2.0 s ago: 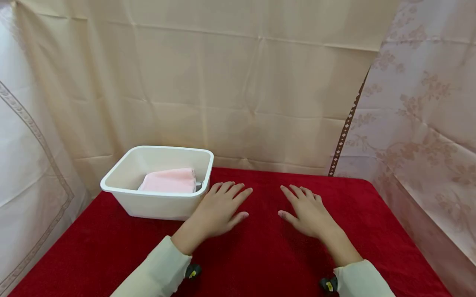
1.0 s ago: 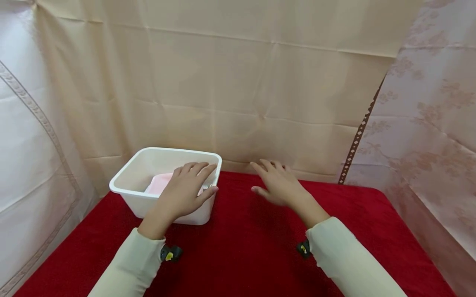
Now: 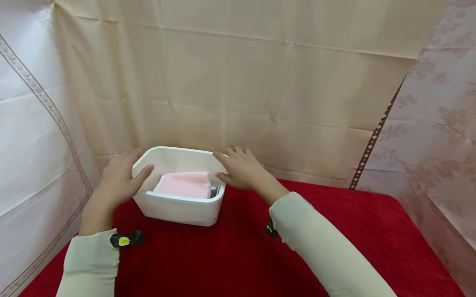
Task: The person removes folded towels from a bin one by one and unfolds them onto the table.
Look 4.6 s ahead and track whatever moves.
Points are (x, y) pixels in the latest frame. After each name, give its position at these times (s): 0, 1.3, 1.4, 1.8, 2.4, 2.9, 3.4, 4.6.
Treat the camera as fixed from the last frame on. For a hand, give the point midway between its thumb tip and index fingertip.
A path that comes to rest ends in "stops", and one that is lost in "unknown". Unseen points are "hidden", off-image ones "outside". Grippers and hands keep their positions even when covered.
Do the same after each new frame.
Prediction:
pink towel: (184, 186) (184, 186) (184, 186) (184, 186) (184, 186) (180, 184) (179, 183) (179, 172)
left hand: (151, 157) (124, 173) (125, 175) (127, 178) stops
right hand: (216, 165) (191, 170) (192, 171) (193, 172) (192, 179) (195, 186) (194, 184) (188, 158)

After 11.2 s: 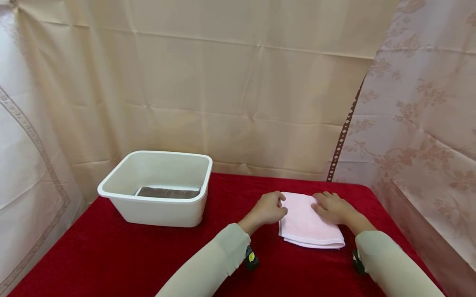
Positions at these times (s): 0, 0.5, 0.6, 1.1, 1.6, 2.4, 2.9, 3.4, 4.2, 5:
pink towel: (309, 219) (309, 220) (309, 220) (310, 220) (310, 219) (313, 212) (302, 218) (303, 218) (302, 209) (299, 218)
left hand: (286, 205) (283, 206) (283, 206) (285, 204) (287, 204) (288, 204) (272, 211) (274, 201) (273, 194) (272, 218)
right hand: (313, 202) (313, 202) (314, 201) (326, 201) (328, 210) (329, 200) (320, 208) (326, 223) (329, 204) (323, 202)

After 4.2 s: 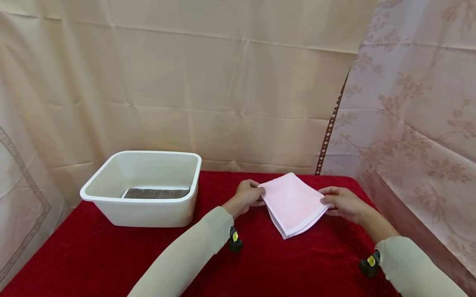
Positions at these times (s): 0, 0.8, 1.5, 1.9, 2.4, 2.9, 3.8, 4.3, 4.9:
pink towel: (292, 204) (289, 213) (289, 213) (288, 213) (289, 213) (299, 207) (300, 214) (300, 214) (311, 214)
left hand: (264, 190) (263, 214) (268, 203) (269, 203) (269, 199) (273, 203) (275, 213) (276, 213) (287, 211)
right hand: (318, 197) (312, 196) (312, 206) (308, 203) (310, 200) (319, 191) (321, 203) (322, 205) (331, 203)

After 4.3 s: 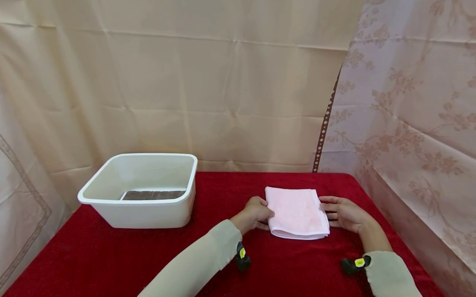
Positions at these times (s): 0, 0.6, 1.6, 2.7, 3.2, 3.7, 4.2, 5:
pink towel: (297, 212) (308, 211) (314, 224) stops
left hand: (272, 211) (283, 209) (288, 222) (308, 211) (324, 211) (331, 208) (329, 205) (329, 205)
right hand: (319, 203) (327, 200) (334, 210) (336, 217) stops

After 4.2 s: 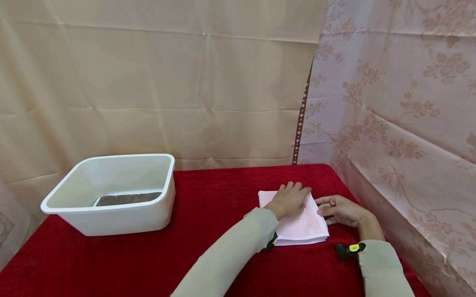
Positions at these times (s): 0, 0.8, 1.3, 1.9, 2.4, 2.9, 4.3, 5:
pink towel: (294, 217) (294, 217) (294, 217) (293, 219) (292, 219) (282, 219) (269, 220) (263, 219)
left hand: (308, 196) (307, 196) (307, 201) (294, 207) (272, 202) (241, 193) (223, 197) (210, 210)

